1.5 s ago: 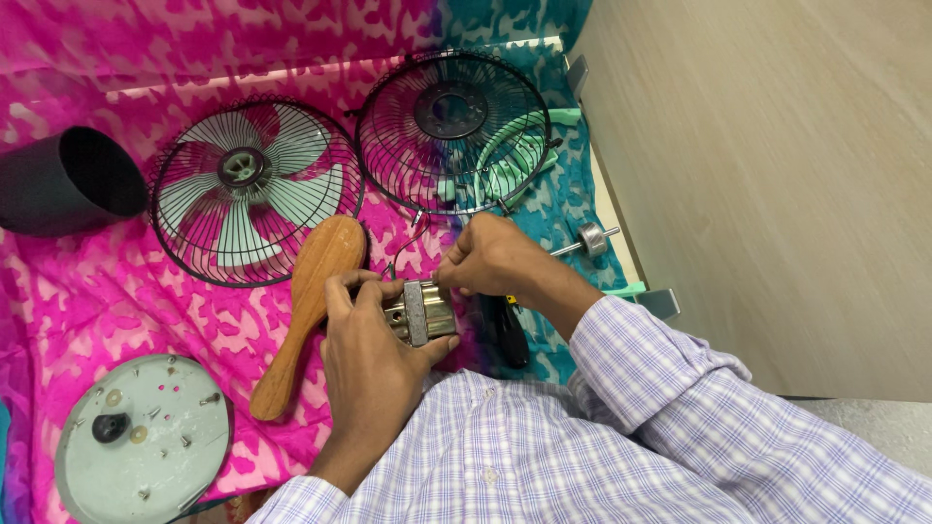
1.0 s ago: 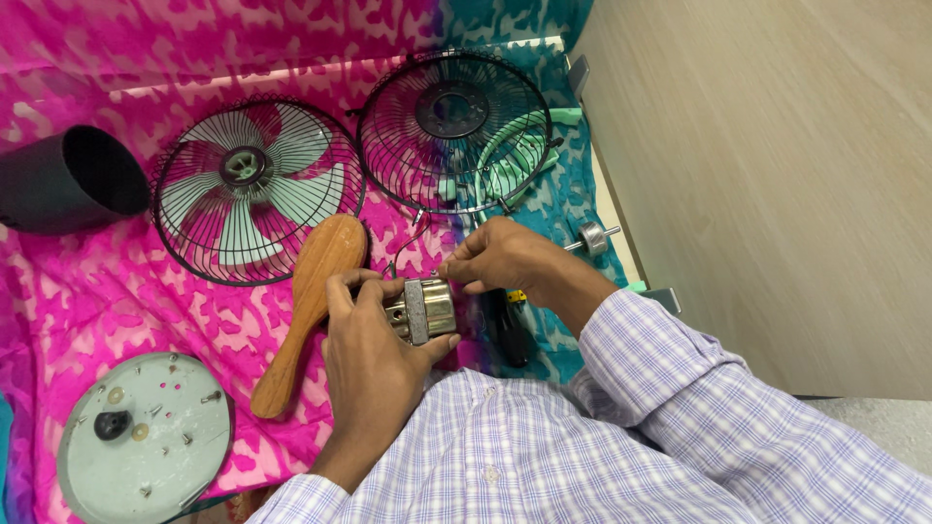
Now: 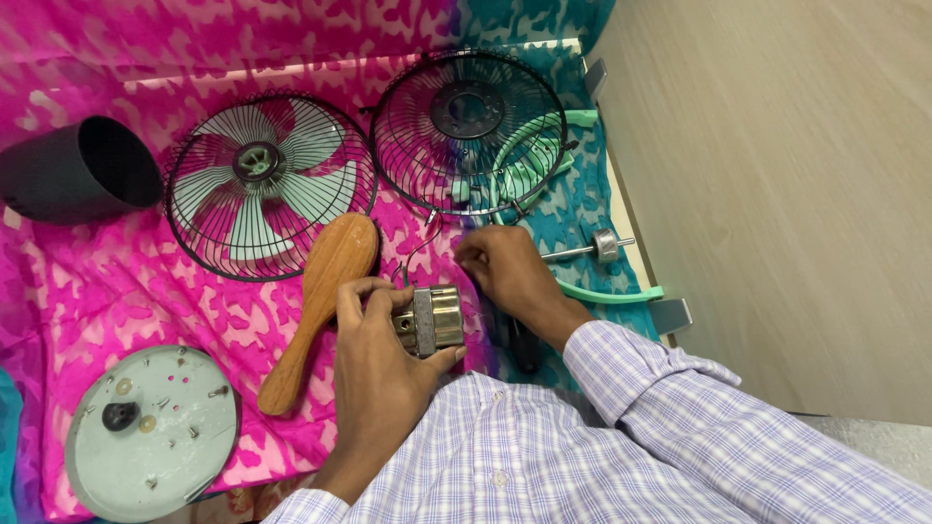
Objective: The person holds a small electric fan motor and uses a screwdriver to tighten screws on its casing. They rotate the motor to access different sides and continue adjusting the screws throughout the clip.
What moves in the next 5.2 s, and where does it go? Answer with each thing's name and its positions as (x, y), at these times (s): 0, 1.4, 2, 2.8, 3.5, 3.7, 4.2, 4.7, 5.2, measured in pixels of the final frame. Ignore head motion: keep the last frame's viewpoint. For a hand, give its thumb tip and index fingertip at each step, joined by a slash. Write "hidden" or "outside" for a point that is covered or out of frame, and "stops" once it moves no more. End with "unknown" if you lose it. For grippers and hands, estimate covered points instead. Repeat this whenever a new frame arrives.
small metal fan motor: (427, 320) (361, 324) (326, 350) (403, 311) (406, 313) stops
left hand: (455, 354)/(404, 298) (352, 353)/(324, 320) (301, 383)/(296, 348) (430, 336)/(381, 278) (437, 343)/(387, 286) stops
right hand: (471, 264)/(459, 253) (469, 275)/(458, 259) (473, 269)/(456, 258) (505, 279)/(492, 265) (435, 281)/(440, 272) (428, 283)/(434, 273) (425, 285)/(433, 271) (422, 281)/(429, 273) (422, 274)/(427, 278)

